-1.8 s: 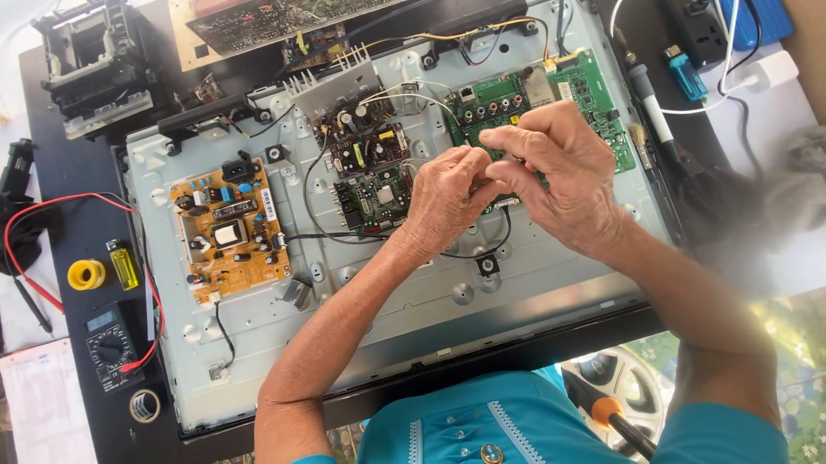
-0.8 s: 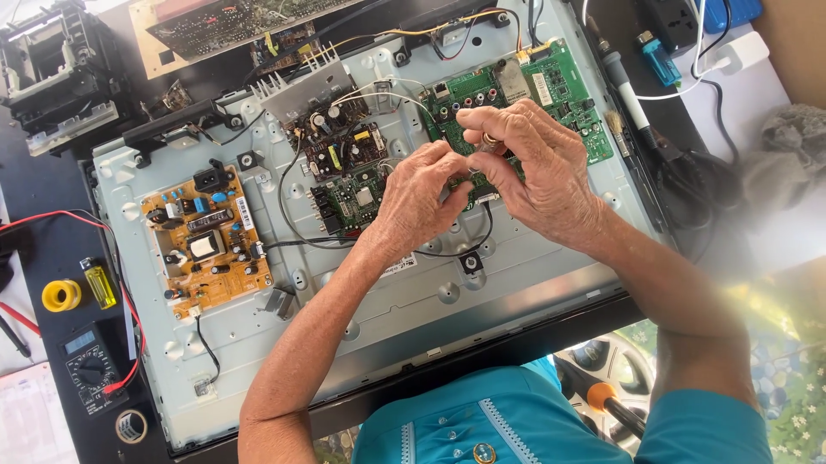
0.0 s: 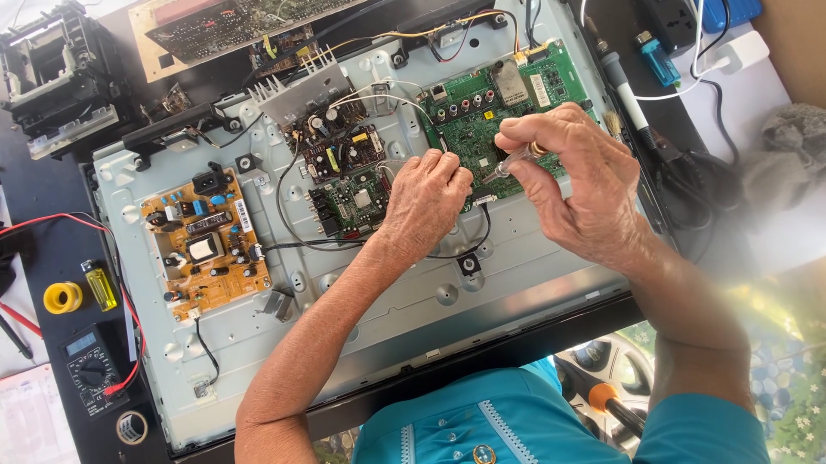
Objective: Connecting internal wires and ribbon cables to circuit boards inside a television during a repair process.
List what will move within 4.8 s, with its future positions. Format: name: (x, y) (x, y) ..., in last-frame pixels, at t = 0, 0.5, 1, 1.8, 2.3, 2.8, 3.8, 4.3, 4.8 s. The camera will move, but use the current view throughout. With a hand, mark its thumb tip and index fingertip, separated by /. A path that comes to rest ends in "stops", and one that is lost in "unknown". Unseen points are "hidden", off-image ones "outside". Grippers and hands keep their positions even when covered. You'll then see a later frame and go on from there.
clear-handled tester screwdriver: (519, 157) (531, 160) (538, 160) (542, 165) (542, 172) (554, 171) (547, 173) (571, 130) hidden
left hand: (468, 186)/(458, 180) (451, 186)/(459, 185) (451, 186)/(461, 185) (449, 175)/(461, 183) (451, 180)/(457, 188) (456, 181)/(462, 184) (442, 175)/(448, 190) (437, 199)/(429, 216) (369, 285)/(375, 275)
right hand: (508, 156)/(503, 127) (531, 150)/(537, 123) (542, 147)/(552, 123) (548, 152)/(562, 126) (548, 157)/(556, 133) (560, 155)/(570, 134) (550, 157)/(561, 136) (588, 105)/(570, 88) (394, 65)/(379, 70)

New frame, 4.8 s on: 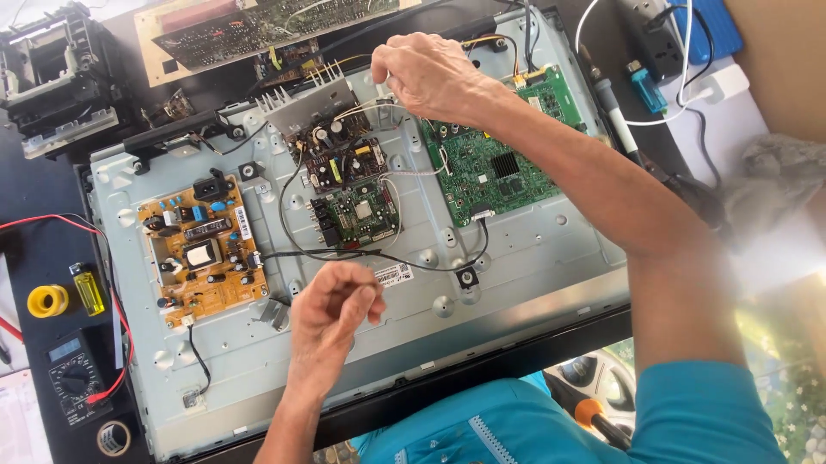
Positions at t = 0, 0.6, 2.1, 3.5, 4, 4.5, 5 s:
clear-handled tester screwdriver: hidden hidden (430, 57) (419, 115) (425, 39) (415, 86) (419, 67)
small metal bracket with black top: (385, 115) (392, 119) (397, 77) (405, 147) (403, 77) hidden hidden
left hand: (369, 290)/(374, 281) (360, 349)/(362, 341) (313, 385)/(315, 380) (308, 391)/(309, 388) (311, 391)/(312, 389) (312, 387)/(313, 385) (314, 384)/(317, 382)
right hand: (397, 77)/(381, 81) (406, 121)/(379, 118) (412, 84)/(410, 75) (398, 146)/(397, 140) (402, 69)/(406, 59) (398, 113)/(394, 98) (403, 100)/(405, 96)

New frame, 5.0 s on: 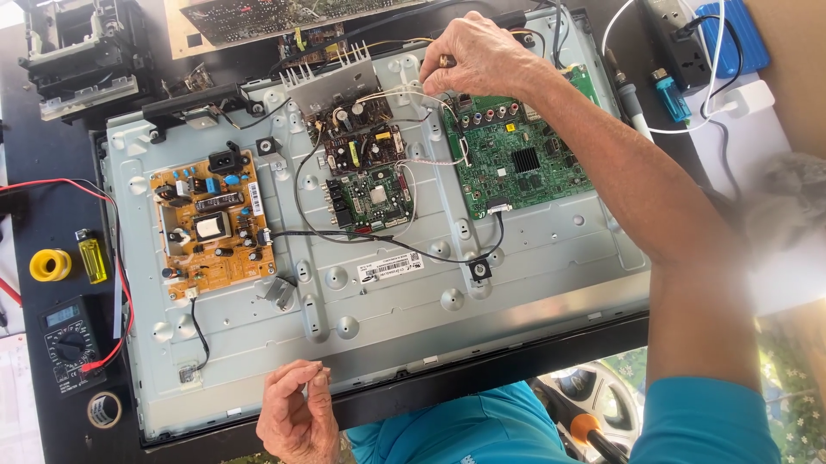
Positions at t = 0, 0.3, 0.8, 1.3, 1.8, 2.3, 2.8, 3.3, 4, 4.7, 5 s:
small metal bracket with black top: hidden hidden hidden (426, 90) (429, 100) (429, 105) stops
thin white wires: (410, 93) (410, 93) (410, 93) (410, 93) (410, 93) (410, 93) (410, 93) (423, 113) (420, 97) (411, 72) (413, 71)
left hand: (314, 372)/(317, 370) (316, 369)/(319, 368) (315, 369)/(315, 365) (315, 368)/(314, 365) (319, 365)/(317, 362) (321, 365)/(321, 363) (353, 351)/(349, 346) (374, 313)/(374, 308) (346, 316)/(344, 310) (337, 322)/(336, 317) (342, 325)/(338, 319)
right hand: (425, 93)/(427, 89) (428, 92)/(425, 86) (424, 97)/(424, 90) (428, 105)/(423, 89) (429, 120)/(428, 97) (428, 123)/(426, 99) (429, 123)/(424, 97) (441, 128)/(459, 122) (453, 96)/(446, 101) (466, 70)/(436, 75) (463, 72)/(437, 81)

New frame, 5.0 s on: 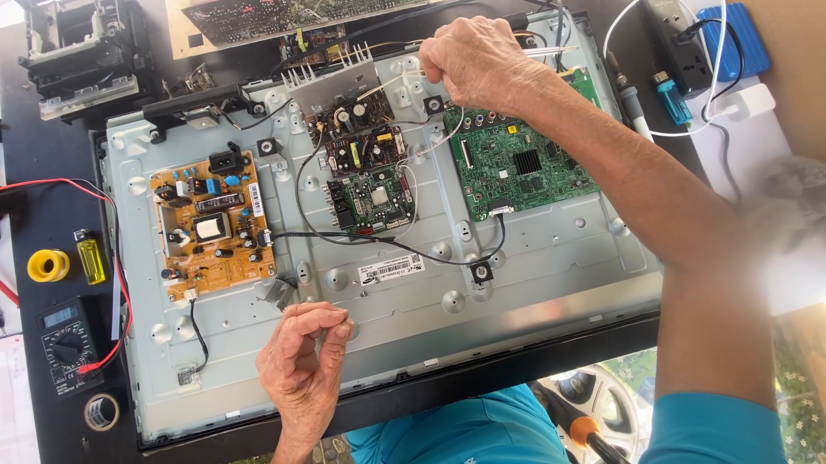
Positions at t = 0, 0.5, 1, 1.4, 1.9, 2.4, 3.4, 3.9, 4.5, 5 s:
clear-handled tester screwdriver: hidden hidden hidden (503, 188) (513, 202) (528, 217) (518, 180) (510, 120) (509, 112) (510, 111)
thin white wires: (416, 72) (415, 83) (429, 82) stops
left hand: (345, 325)/(341, 319) (355, 318)/(353, 313) (385, 272)/(390, 261) (403, 234)/(410, 225) (420, 229)/(407, 201) (430, 227)/(423, 208) (431, 187)/(431, 166) (436, 153)/(443, 129) (429, 150)/(442, 125) (429, 147)/(435, 124)
right hand: (465, 74)/(439, 82) (462, 91)/(442, 88) (473, 100)/(441, 97) (476, 204)/(464, 179) (510, 210)/(513, 189) (523, 226)/(533, 211) (518, 179)/(539, 159) (503, 107)/(519, 95) (505, 96)/(518, 89) (510, 95)/(521, 88)

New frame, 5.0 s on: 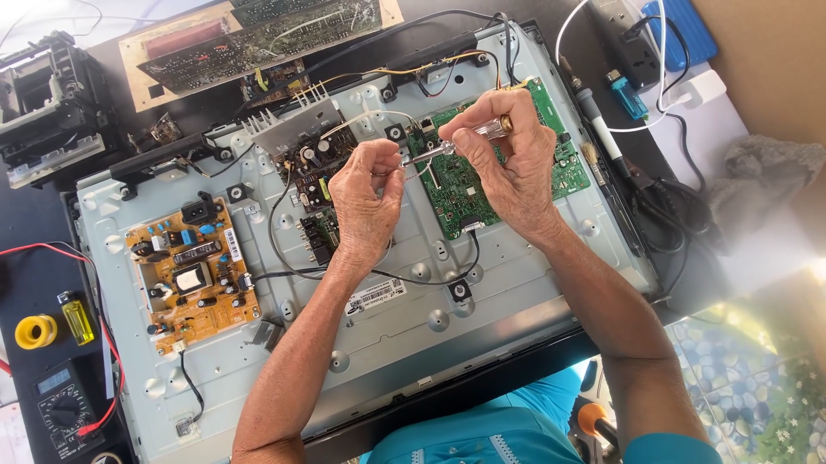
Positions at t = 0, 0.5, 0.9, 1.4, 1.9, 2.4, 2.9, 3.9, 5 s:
clear-handled tester screwdriver: (460, 142) (458, 129) (445, 121) (437, 116) (437, 116) (432, 115) stops
left hand: (395, 172)/(397, 152) (382, 168)/(390, 153) (379, 175)/(396, 158) (381, 180)/(397, 152) (382, 180)/(397, 153) (386, 177)/(398, 154) (388, 175)/(399, 155) (392, 172)/(399, 155) (416, 153)/(399, 133)
right hand: (457, 128)/(467, 119) (446, 114)/(459, 108) (430, 108)/(445, 97) (421, 104)/(438, 93) (420, 105)/(435, 93) (413, 105)/(426, 92) (407, 106)/(419, 92) (411, 113)/(425, 98) (404, 111)/(417, 93)

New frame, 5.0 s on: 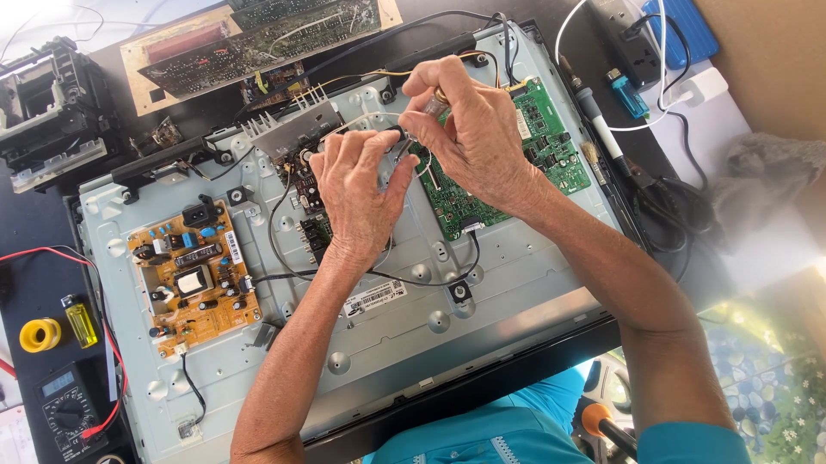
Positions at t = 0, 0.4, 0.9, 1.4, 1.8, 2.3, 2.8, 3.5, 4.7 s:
clear-handled tester screwdriver: (430, 113) (422, 102) (418, 97) (416, 94) (412, 94) (411, 93) (419, 97) stops
left hand: (415, 155)/(399, 136) (417, 135)/(407, 133) (416, 131)/(409, 132) (414, 131)/(408, 131) (412, 131)/(404, 132) (412, 131)/(403, 133) (383, 170)/(388, 158) (396, 177)/(398, 154) (401, 173)/(397, 158)
right hand: (402, 114)/(415, 96) (403, 107)/(407, 84) (409, 107)/(403, 76) (409, 105)/(401, 75) (407, 104)/(397, 75) (407, 105)/(398, 76) (409, 109)/(406, 78) stops

